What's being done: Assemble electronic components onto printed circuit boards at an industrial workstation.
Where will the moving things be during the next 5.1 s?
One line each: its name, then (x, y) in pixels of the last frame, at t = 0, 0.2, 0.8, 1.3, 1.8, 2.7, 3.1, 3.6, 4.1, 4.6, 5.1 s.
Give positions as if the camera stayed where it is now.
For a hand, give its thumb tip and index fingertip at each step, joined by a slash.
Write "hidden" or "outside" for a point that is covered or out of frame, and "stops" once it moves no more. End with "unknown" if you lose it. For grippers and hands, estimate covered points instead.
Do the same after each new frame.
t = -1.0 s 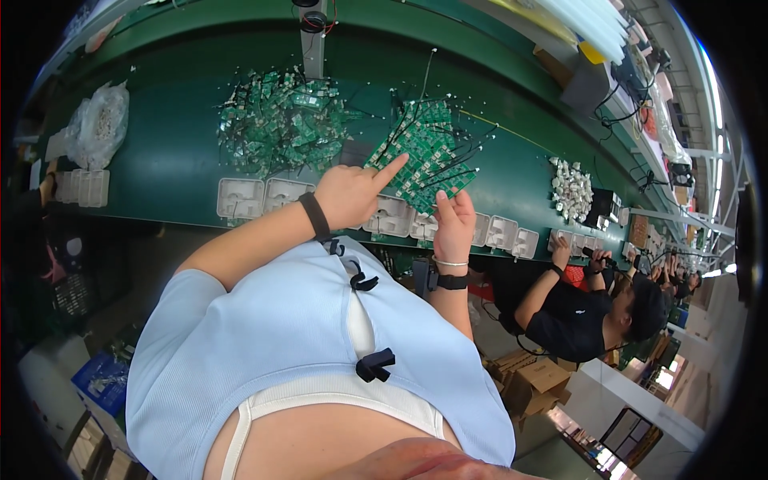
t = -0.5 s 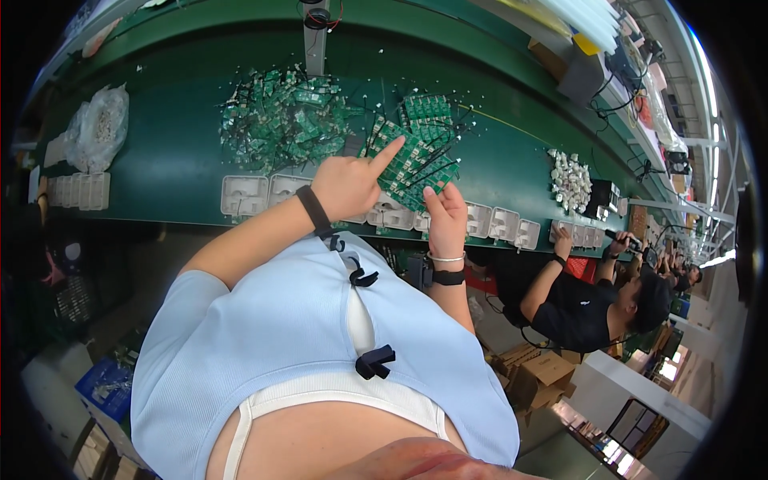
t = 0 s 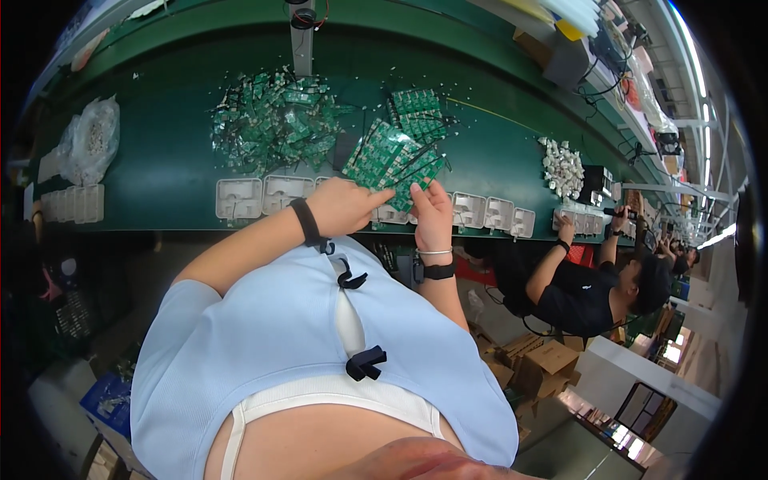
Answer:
green circuit board panel with black wires: (394, 164) (400, 178) (396, 177) (380, 180) (341, 142) (357, 141) (369, 131) (349, 138) (343, 139) (331, 134) (323, 133)
green circuit board panel with black wires: (419, 115) (419, 115) (419, 115) (419, 115) (419, 115) (428, 113) (393, 124) (368, 132) (366, 133) (353, 128) (344, 129)
green circuit board panel with black wires: hidden hidden hidden hidden hidden hidden (423, 113) (423, 113) (419, 122) (414, 128) (361, 150)
left hand: (370, 213)/(389, 193) (376, 209)/(380, 191) (369, 221)/(387, 186) (339, 182)/(334, 164) (314, 155)/(322, 148) (329, 135)/(346, 140) (353, 130)/(361, 131) (336, 134)/(340, 125) (327, 134)/(338, 136) (322, 131)/(336, 132) (313, 132)/(326, 132)
right hand: (415, 185)/(416, 177) (423, 194)/(422, 188) (424, 192)/(424, 185) (407, 194)/(406, 187) (424, 159)/(423, 156) (445, 133)/(453, 135) (414, 147)/(418, 144) (438, 138)/(442, 139) (428, 136)/(439, 136) (417, 147)/(424, 147) (425, 139)/(441, 142)

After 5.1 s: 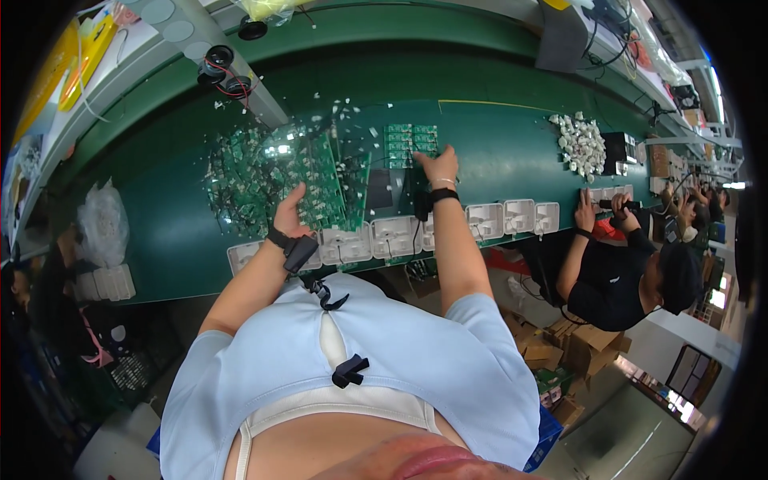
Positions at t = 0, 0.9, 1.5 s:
green circuit board panel with black wires: (312, 180) (317, 190) (408, 149)
green circuit board panel with black wires: (410, 145) (388, 178) hidden
left hand: (300, 184)/(315, 177) (303, 187)/(321, 179) (402, 143)/(395, 135)
right hand: (423, 150)/(440, 148) (399, 185)/(396, 177) (453, 146)/(438, 153)

